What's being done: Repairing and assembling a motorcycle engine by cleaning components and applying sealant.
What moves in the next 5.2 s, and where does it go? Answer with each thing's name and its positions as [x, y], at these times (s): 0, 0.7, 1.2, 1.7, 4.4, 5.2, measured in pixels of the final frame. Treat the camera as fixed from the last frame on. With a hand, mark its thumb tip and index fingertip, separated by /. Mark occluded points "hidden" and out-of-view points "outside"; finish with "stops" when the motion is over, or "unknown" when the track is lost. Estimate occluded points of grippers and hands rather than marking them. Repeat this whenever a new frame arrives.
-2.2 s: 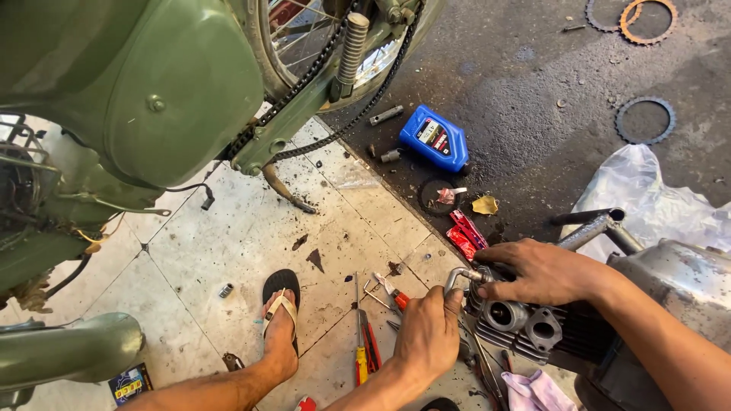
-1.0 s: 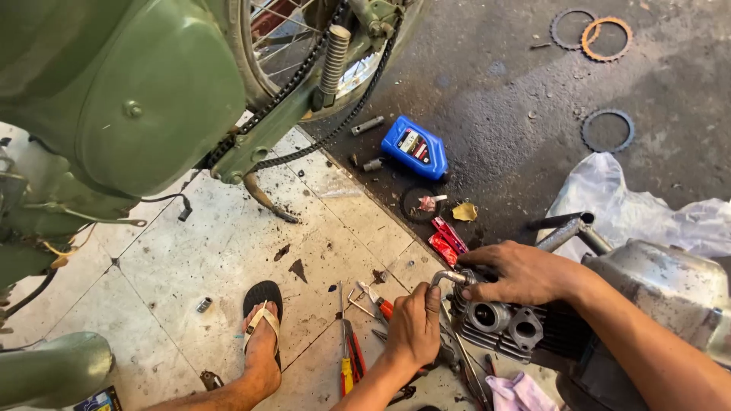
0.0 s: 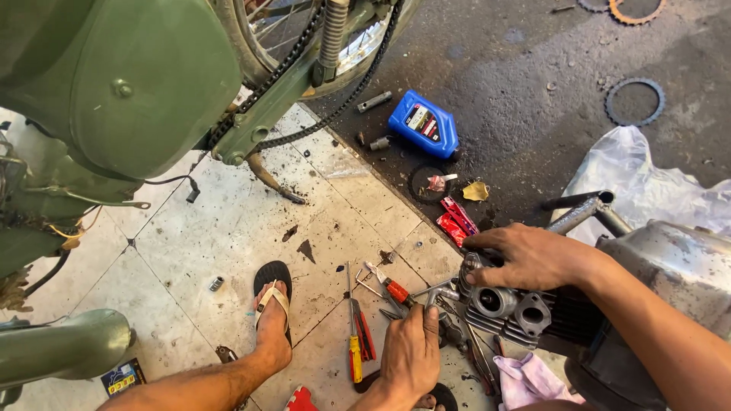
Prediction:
L-shaped metal socket wrench: [431, 303] [427, 305] [431, 305] [407, 294] [360, 303] [360, 303]
left hand: [433, 308]/[436, 330] [430, 309]/[434, 319] [431, 307]/[438, 319] [409, 295]/[413, 308] [477, 285]/[528, 302] outside
right hand: [472, 280]/[471, 243] [476, 282]/[470, 243] [480, 285]/[473, 248] [479, 287]/[481, 245] outside outside

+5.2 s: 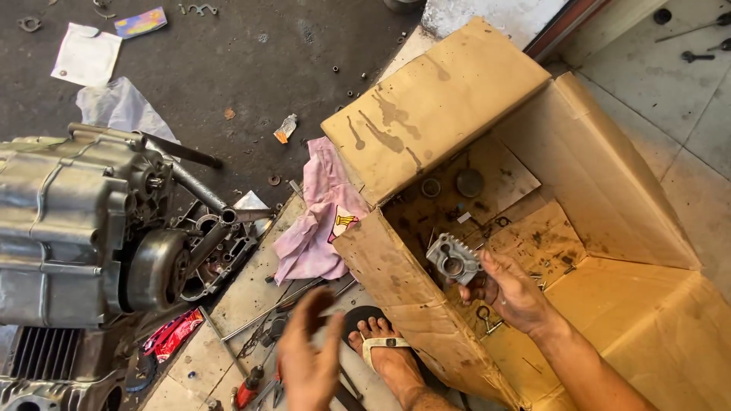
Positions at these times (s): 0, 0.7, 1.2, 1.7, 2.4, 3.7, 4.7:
small gray metal engine cover: [453, 260] [372, 316] outside outside outside outside outside
left hand: [340, 316]/[324, 289] [366, 331]/[351, 300] outside/[225, 401] outside outside outside outside
right hand: [485, 258]/[459, 262] [421, 325]/[413, 314] [378, 324]/[377, 304] outside outside outside outside

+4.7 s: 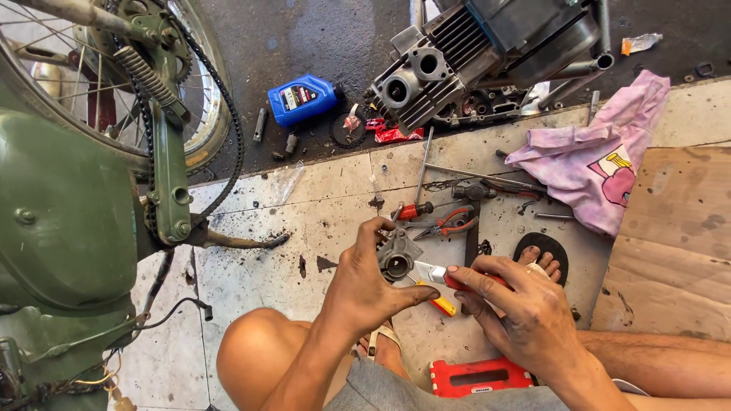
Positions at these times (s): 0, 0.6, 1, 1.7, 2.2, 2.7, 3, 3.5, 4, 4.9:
small gray metal engine cover: [396, 257] [410, 254] [398, 252] [390, 242] [395, 252] [411, 246] [414, 245] [416, 253] [405, 252] [381, 220]
red utility knife: [474, 281] [472, 284] [463, 279] [457, 279] [456, 275] [479, 273] [485, 271] [489, 274] [509, 256] [461, 252]
left hand: [433, 298]/[395, 225] [427, 301]/[419, 229] [421, 298]/[404, 230] [416, 277]/[391, 216] [401, 274]/[395, 223] [430, 290]/[416, 218] [442, 287]/[422, 218] [440, 287]/[416, 227] [432, 280]/[406, 228] [379, 248]/[371, 194]
right hand: [466, 296]/[455, 274] [463, 303]/[452, 281] [445, 299]/[436, 279] [437, 281]/[435, 269] [446, 283]/[438, 265] [455, 287]/[451, 266] [456, 287]/[452, 270] [459, 291]/[450, 274] [483, 264]/[480, 251] [450, 258]/[447, 242]

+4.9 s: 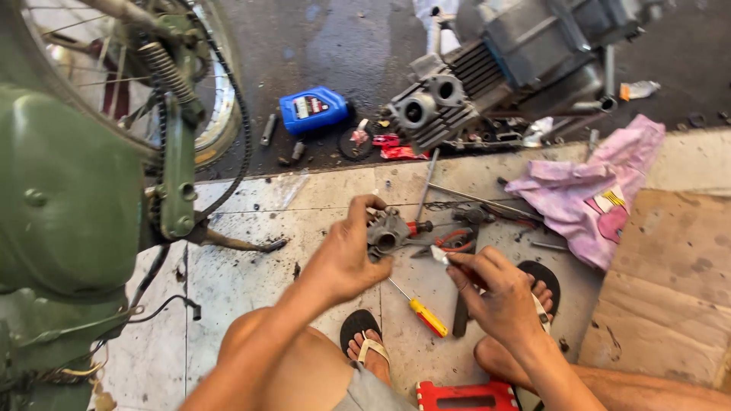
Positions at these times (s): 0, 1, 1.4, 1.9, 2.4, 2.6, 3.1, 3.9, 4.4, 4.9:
small gray metal engine cover: [387, 234] [332, 199] [333, 209] [328, 206] stops
red utility knife: [466, 271] [363, 201] [362, 202] [361, 201] [362, 189] [362, 193] [365, 191] [366, 190] [364, 196] [366, 188]
left hand: [384, 262]/[378, 208] [340, 205]/[322, 191] [341, 213]/[322, 204] stops
right hand: [452, 273]/[451, 258] [348, 209]/[348, 204] [346, 209]/[347, 207] [344, 207]/[347, 206] [348, 199]/[349, 198] [347, 204]/[348, 201] [351, 203]/[352, 201] stops

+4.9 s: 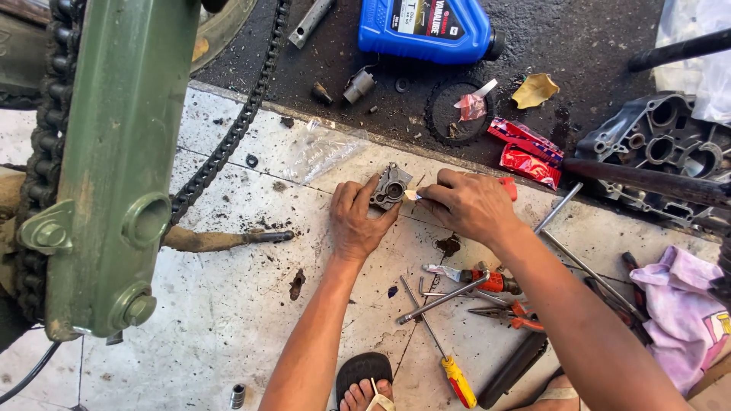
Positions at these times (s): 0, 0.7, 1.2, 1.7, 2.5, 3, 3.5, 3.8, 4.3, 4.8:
small gray metal engine cover: [391, 187] [391, 184] [389, 184] [391, 186] [406, 196] [406, 200] [401, 200] [400, 198] [407, 205] [407, 204]
red utility knife: [460, 192] [457, 203] [461, 185] [457, 201] [481, 194] [462, 225] [467, 219] [465, 212] [469, 223] [468, 228]
torn red sealant packaging: [528, 154] [528, 154] [528, 154] [528, 154] [521, 144] stops
left hand: [398, 199]/[379, 175] [397, 197]/[377, 175] [397, 195]/[377, 174] [398, 196]/[379, 172] [406, 209]/[395, 176] [415, 216]/[399, 177] [413, 214]/[392, 185] [411, 210]/[391, 182] [415, 219]/[399, 184] [414, 217]/[397, 188]
right hand: [427, 200]/[431, 197] [421, 206]/[427, 202] [426, 189]/[430, 188] [424, 204]/[428, 201] [447, 193]/[454, 190] [430, 224]/[433, 219] [433, 220]/[437, 218] [432, 213]/[436, 212] [437, 223]/[439, 218] [434, 229]/[438, 225]

